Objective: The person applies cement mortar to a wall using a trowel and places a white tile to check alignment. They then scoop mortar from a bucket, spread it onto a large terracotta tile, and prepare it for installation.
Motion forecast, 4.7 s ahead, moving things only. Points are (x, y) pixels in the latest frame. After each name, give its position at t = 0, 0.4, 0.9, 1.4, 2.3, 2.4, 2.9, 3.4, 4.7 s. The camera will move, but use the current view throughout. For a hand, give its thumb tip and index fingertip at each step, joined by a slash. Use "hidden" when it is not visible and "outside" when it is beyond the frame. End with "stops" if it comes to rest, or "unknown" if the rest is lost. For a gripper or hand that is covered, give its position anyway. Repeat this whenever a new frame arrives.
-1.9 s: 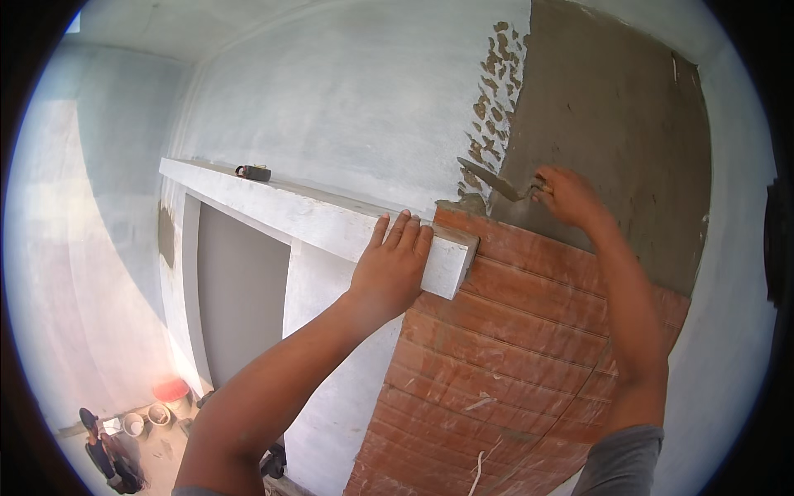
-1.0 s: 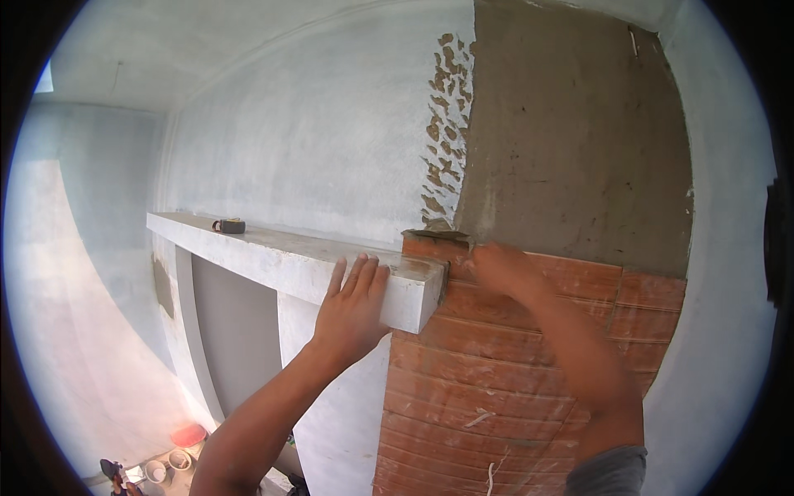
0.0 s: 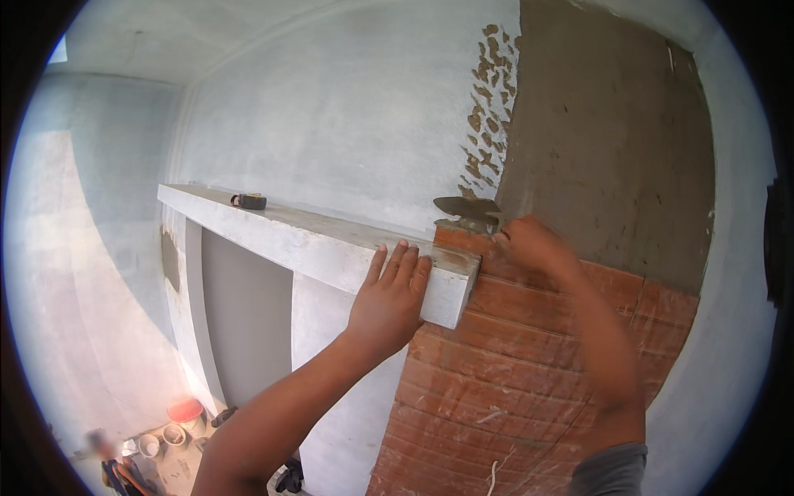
metal trowel with wooden handle: (476, 210) (469, 217) (477, 234) (437, 391) outside outside outside outside outside
left hand: (419, 317)/(423, 259) (415, 314)/(420, 258) (417, 298)/(426, 260) (400, 304)/(376, 267) outside outside outside outside outside
right hand: (500, 239)/(512, 244) (491, 243)/(503, 247) (498, 264)/(512, 260) (448, 371)/(451, 363) outside outside outside outside outside

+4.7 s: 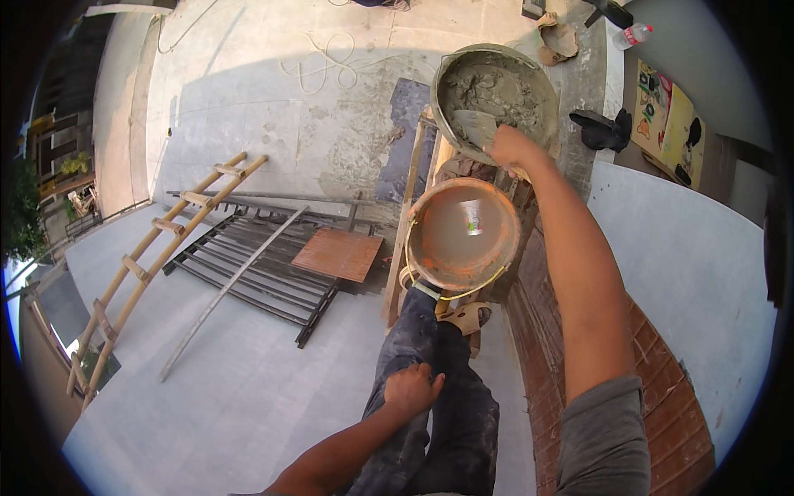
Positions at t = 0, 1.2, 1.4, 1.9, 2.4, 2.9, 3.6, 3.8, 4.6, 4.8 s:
left hand: (443, 376)/(425, 377) (562, 237)/(552, 200) unknown
right hand: (486, 154)/(501, 160) outside unknown

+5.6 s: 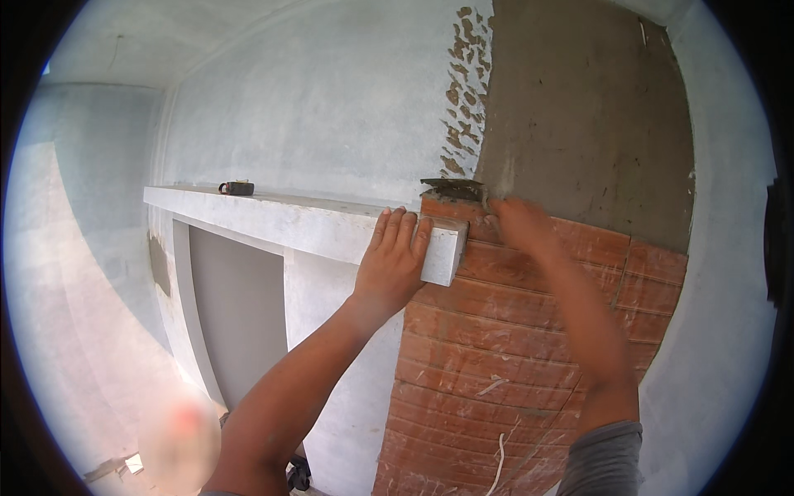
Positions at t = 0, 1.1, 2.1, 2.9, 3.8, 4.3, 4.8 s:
metal trowel with wooden handle: (462, 190) (461, 206) (452, 185) (484, 220) (477, 194) (471, 179) (460, 186)
right hand: (494, 221)/(500, 213) (497, 245)/(496, 232) (481, 211)/(484, 208) (526, 262)/(520, 237) (507, 228)/(516, 222) (498, 211)/(503, 208) (491, 217)/(494, 208)

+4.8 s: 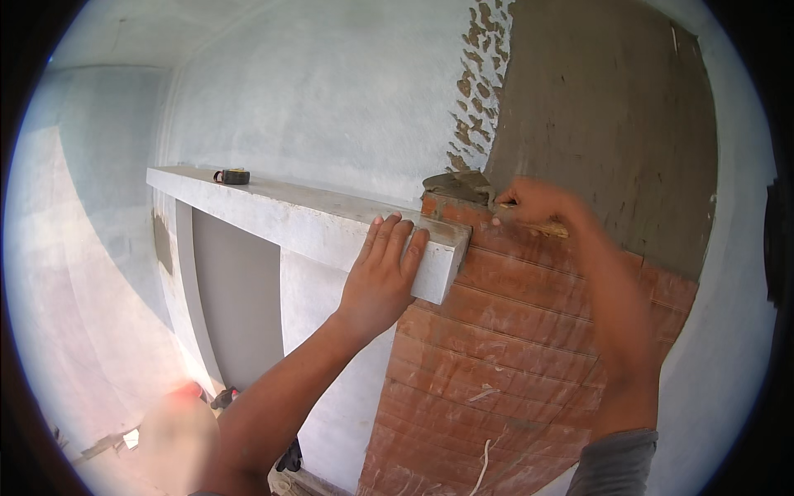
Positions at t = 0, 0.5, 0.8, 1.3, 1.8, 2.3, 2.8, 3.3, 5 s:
metal trowel with wooden handle: (468, 186) (473, 185) (467, 207) (491, 207) (479, 196) (469, 181) (460, 187) (476, 215) (525, 211)
right hand: (499, 223)/(503, 212) (504, 236)/(506, 216) (506, 258)/(500, 240) (532, 254)/(529, 234) (513, 237)/(521, 229) (502, 224)/(508, 213) (496, 228)/(507, 220) (516, 260)/(512, 243) (562, 258)/(565, 246)

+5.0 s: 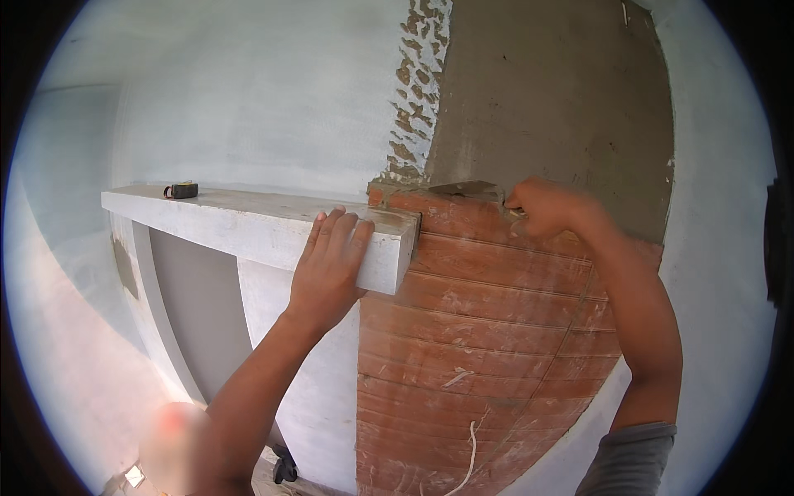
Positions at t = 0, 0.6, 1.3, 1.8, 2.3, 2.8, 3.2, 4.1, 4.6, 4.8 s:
metal trowel with wooden handle: (474, 190) (509, 157) (405, 170) (589, 206) (645, 226) (674, 254) (633, 225) (656, 213) (637, 226) (661, 239)
left hand: (359, 281)/(370, 223) (366, 276)/(369, 219) (371, 265)/(375, 215) (364, 269)/(369, 214) (351, 269)/(362, 213) (336, 265)/(348, 211) (329, 262)/(340, 208) stops
right hand: (517, 233)/(519, 220) (538, 209)/(550, 195) (430, 197)/(452, 180) (613, 238)/(622, 224) (661, 258)/(666, 252) (683, 271)/(687, 264) (653, 257)/(654, 248) (673, 247)/(676, 236) (654, 255)/(661, 247) (676, 267)/(682, 258)

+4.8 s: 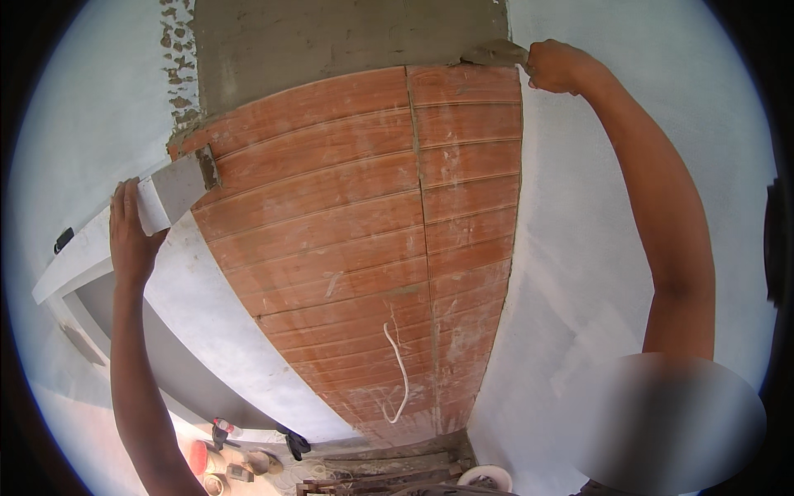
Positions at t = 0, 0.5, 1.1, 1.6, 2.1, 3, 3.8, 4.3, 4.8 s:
metal trowel with wooden handle: (501, 53) (514, 56) (453, 350) (423, 443) (427, 439) (415, 470) (474, 397) (465, 288) (464, 361)
left hand: (151, 226)/(132, 176) (153, 224)/(134, 176) (152, 200)/(130, 165) (168, 271)/(134, 235) outside outside outside outside outside
right hand: (537, 78)/(545, 69) (548, 74)/(545, 68) (475, 392)/(479, 372) (434, 468)/(440, 459) (449, 461)/(458, 454) (427, 475)/(437, 471) (464, 424)/(471, 419) (464, 329)/(471, 314) (466, 391)/(472, 384)

